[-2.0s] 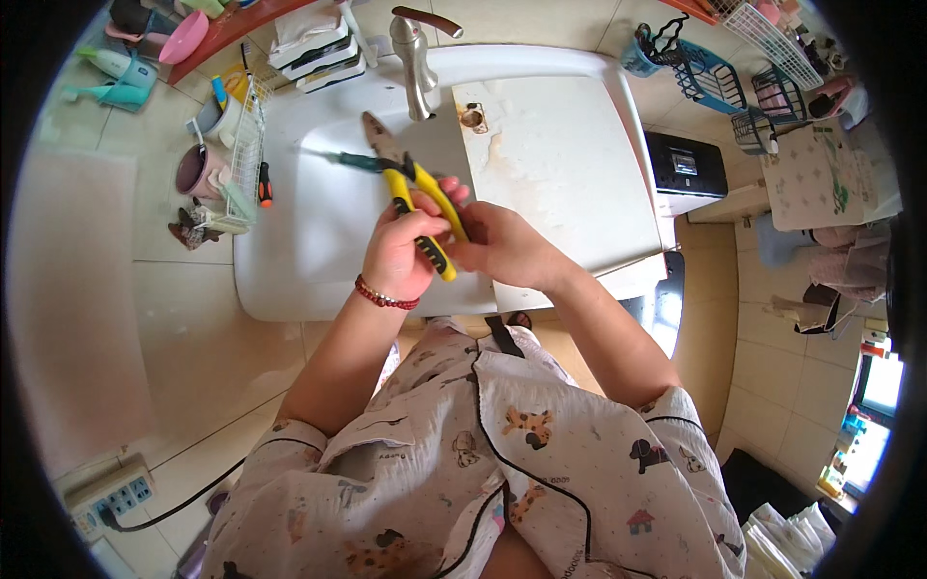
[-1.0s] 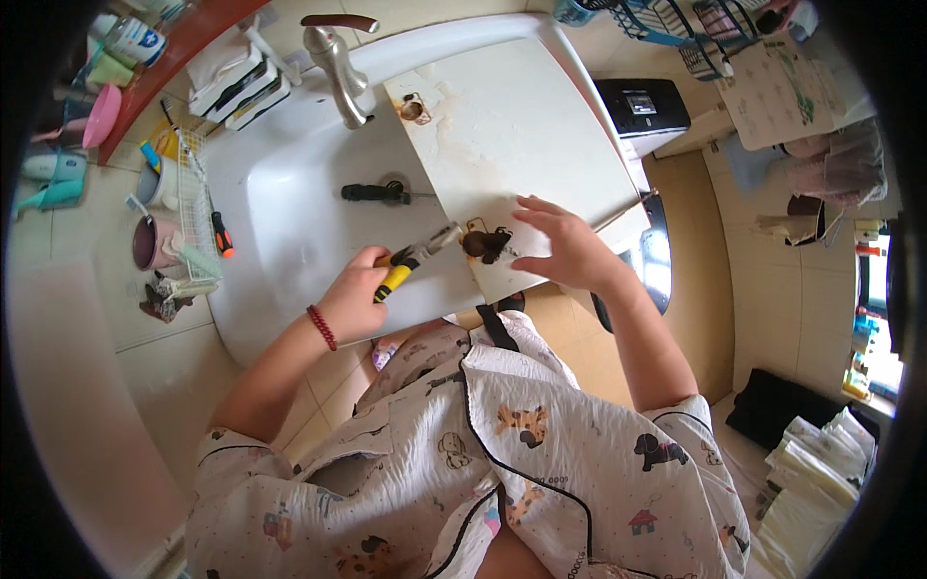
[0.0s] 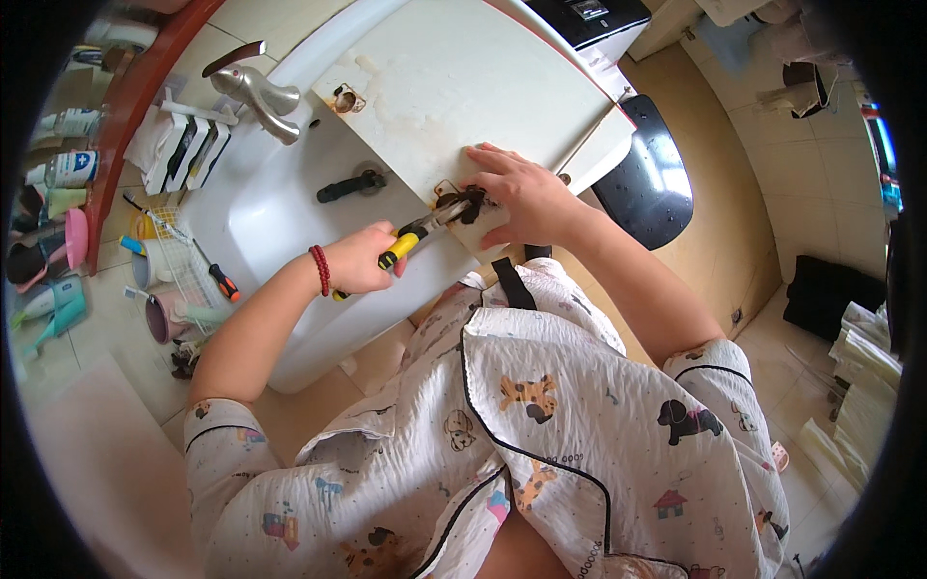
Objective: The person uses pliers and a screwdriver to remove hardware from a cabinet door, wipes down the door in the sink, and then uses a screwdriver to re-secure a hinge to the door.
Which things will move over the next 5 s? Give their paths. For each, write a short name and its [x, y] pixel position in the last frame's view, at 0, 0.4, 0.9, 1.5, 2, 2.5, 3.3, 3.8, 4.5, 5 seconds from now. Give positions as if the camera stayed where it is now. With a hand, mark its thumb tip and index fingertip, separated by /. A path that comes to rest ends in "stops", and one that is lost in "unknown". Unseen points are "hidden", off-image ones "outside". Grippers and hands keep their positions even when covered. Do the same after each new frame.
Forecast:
yellow and black pliers: [407, 240] [417, 254] [412, 258] [414, 260] [430, 281] [444, 278] [459, 292] [458, 297] [420, 284] [434, 287]
rusty metal hinge: [466, 204] [469, 200] [476, 198] [477, 192] [464, 194] [469, 182] [474, 201] [459, 213] [451, 209] [447, 211]
left hand: [385, 283]/[394, 271] [408, 294]/[391, 288] [412, 298]/[400, 299] [413, 305]/[401, 307] [431, 318]/[411, 316] [463, 307]/[465, 316] [469, 324]/[461, 332] [473, 336]/[466, 327] [435, 309]/[405, 303] [448, 311]/[428, 302]
right hand: [490, 236]/[473, 185] [468, 241]/[465, 171] [461, 241]/[467, 163] [468, 155]/[454, 122] [442, 144]/[436, 93] [439, 139]/[432, 88] stops

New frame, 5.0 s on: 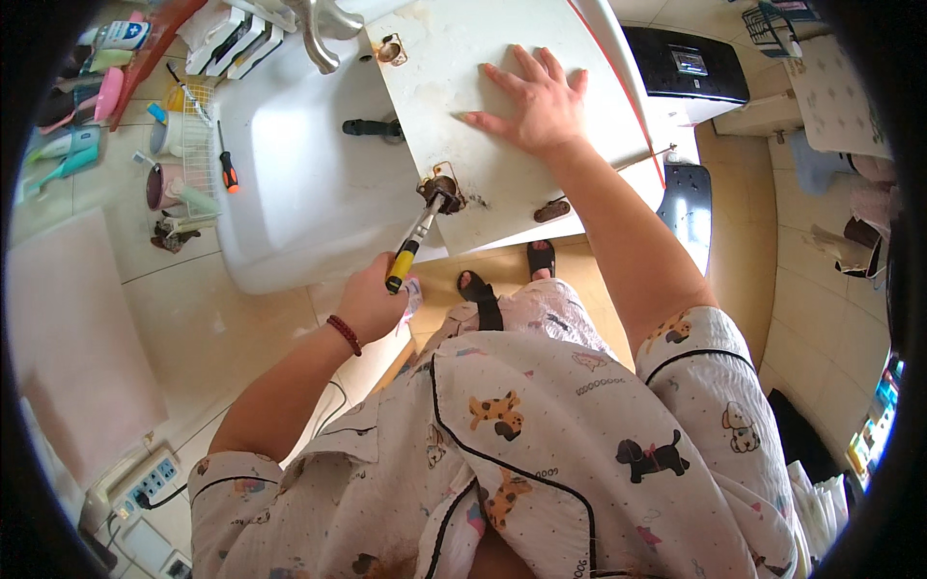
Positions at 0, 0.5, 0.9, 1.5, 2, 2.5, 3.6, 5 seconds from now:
yellow and black pliers: [407, 255] [421, 268] [425, 266] [427, 272] [427, 239] [420, 217] [333, 170] [254, 243]
rusty metal hinge: [442, 194] [443, 200] [440, 206] [410, 209] [428, 161] [410, 137] [439, 71] [761, 105]
left hand: [409, 283]/[396, 266] [419, 311]/[414, 286] [423, 313]/[423, 277] [453, 320]/[450, 291] [447, 293]/[439, 248] [424, 262]/[428, 237] [345, 212]/[359, 185] [283, 251]/[282, 240]

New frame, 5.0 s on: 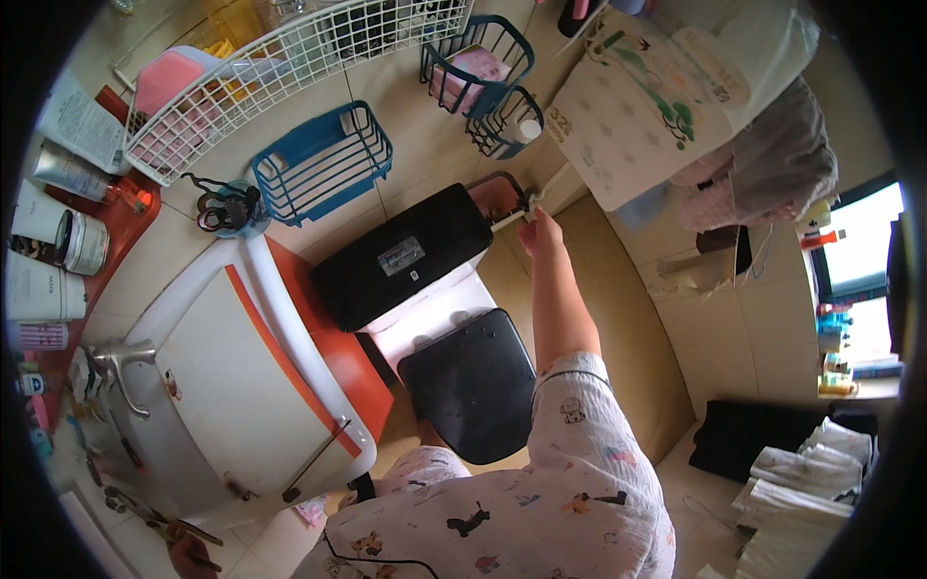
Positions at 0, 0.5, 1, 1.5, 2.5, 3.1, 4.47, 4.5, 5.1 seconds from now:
yellow and black pliers: [162, 527] [183, 543] [200, 547] [168, 504] [170, 502] [179, 505] [184, 495] [185, 492] [171, 498]
left hand: [178, 529]/[175, 523] [203, 549]/[192, 537] [213, 554]/[212, 546] [177, 521]/[182, 515] [180, 517]/[181, 511] [187, 518]/[190, 514] [199, 517]/[193, 501] [201, 516]/[196, 500] [178, 520]/[168, 506]
right hand: [537, 207]/[535, 214] [526, 246]/[517, 245] [250, 363]/[247, 382] [182, 293]/[190, 304] [182, 383]/[181, 378] [185, 401]/[186, 402] [211, 426]/[200, 411] [218, 432]/[207, 417] [268, 485]/[262, 469]

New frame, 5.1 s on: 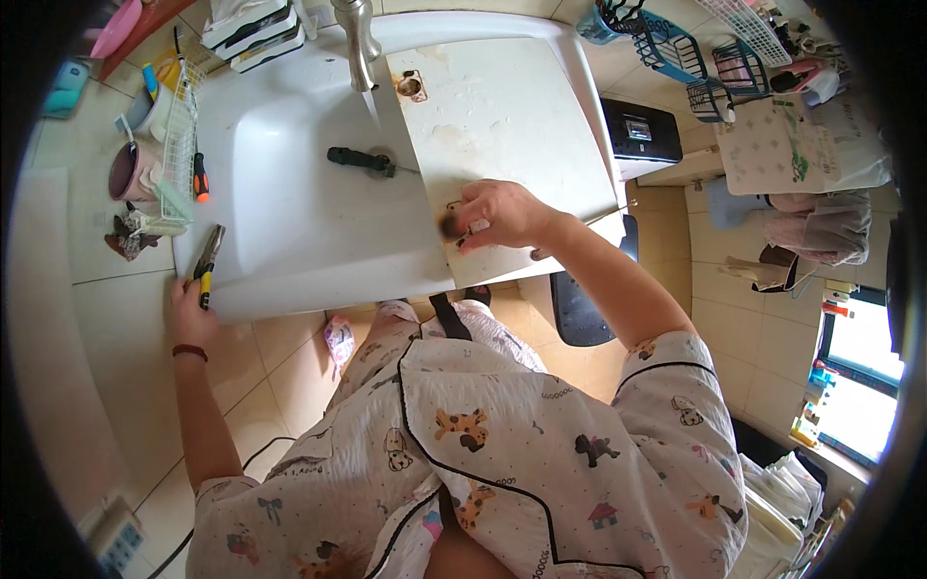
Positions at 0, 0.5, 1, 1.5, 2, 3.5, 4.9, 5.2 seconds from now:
yellow and black pliers: [204, 274] [200, 270] [195, 267] [187, 266] [194, 255] [193, 267] stops
green-handled screwdriver: [369, 161] [369, 161] [369, 161] [369, 161] [369, 161] [298, 169] [392, 98] [370, 127]
white cabinet door with orange edge: [500, 148] [500, 148] [500, 148] [500, 148] [500, 148] [500, 148] [478, 152] [493, 142]
left hand: [200, 307]/[196, 283] [194, 306]/[189, 277] [197, 299]/[191, 277] [189, 293]/[184, 279] [207, 267]/[191, 260] [285, 194]/[278, 188] [395, 139]/[380, 131] [342, 140]/[345, 130]
right hand: [470, 251]/[467, 230] [467, 256]/[467, 238] [474, 255]/[473, 245] [461, 247]/[466, 238] [488, 181]/[474, 160] [551, 146]/[559, 130] [542, 190]/[539, 181] [502, 213]/[517, 202]

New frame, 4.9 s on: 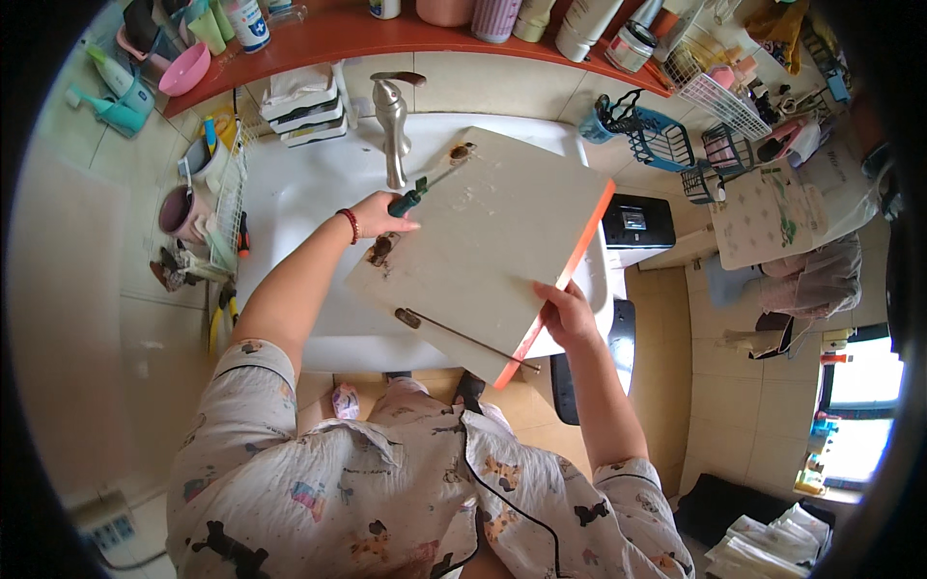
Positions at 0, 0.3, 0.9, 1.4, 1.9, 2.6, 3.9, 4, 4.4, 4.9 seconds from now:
green-handled screwdriver: [416, 194] [396, 218] [375, 242] [365, 235] [371, 258] [364, 213] [489, 308] [498, 314] [539, 321] [572, 327]
white cabinet door with orange edge: [485, 249] [500, 242] [485, 252] [484, 247] [473, 245] [500, 228] [505, 238] stops
left hand: [415, 231]/[403, 222] [370, 225]/[373, 217] [355, 262]/[352, 254] [372, 267]/[363, 265] [379, 295]/[369, 291] [362, 242]/[350, 236] [421, 311]/[441, 285] [427, 313]/[446, 290] [462, 319]/[484, 305] [474, 322]/[493, 320]
right hand: [538, 283]/[536, 275] [503, 302]/[516, 293] [458, 301]/[478, 301] [541, 300]/[543, 282] [543, 268]/[536, 252] [566, 236]/[575, 226] [501, 353]/[498, 331] [496, 358]/[497, 328] [497, 355]/[495, 328] [494, 348]/[490, 330]

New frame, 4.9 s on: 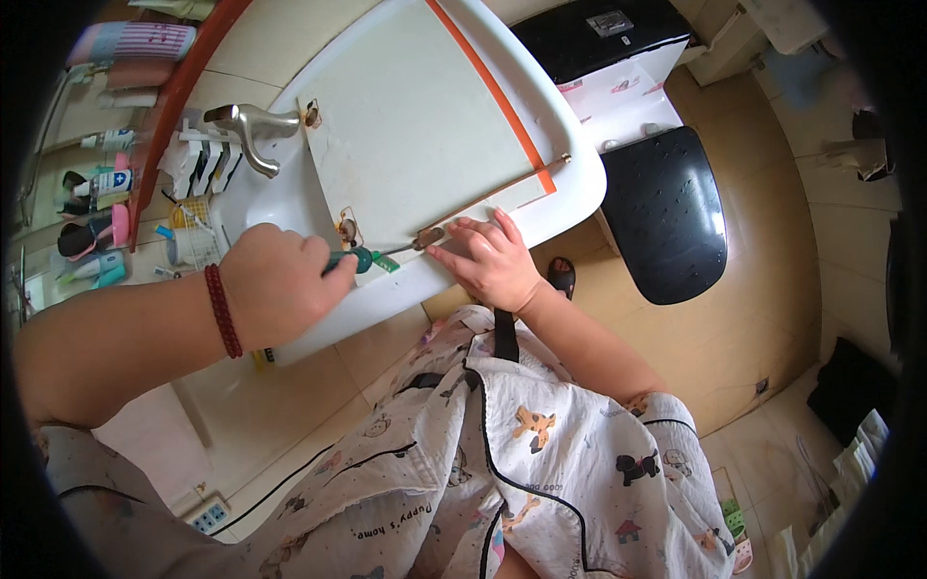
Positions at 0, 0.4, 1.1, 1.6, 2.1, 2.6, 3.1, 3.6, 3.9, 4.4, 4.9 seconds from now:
green-handled screwdriver: [361, 259] [355, 247] [356, 231] [348, 252] [341, 251] [333, 248] [338, 243] [310, 239] [342, 246] [365, 271] [377, 256]
left hand: [318, 282]/[344, 267] [342, 251]/[327, 247] [323, 225]/[313, 195] [330, 258]/[326, 226] [323, 258]/[315, 234] [311, 239]/[300, 210] [311, 240]/[290, 221] [262, 218]/[258, 240] [305, 224]/[292, 236] [354, 295]/[338, 272] [357, 271]/[370, 255]
right hand: [459, 264]/[435, 249] [456, 264]/[434, 249] [460, 263]/[436, 248] [464, 262]/[441, 246] [468, 262]/[441, 244] [470, 259]/[445, 242] [471, 258]/[445, 242] [471, 259]/[444, 244] [471, 257]/[447, 243] [471, 258]/[447, 242] [468, 253]/[450, 233]

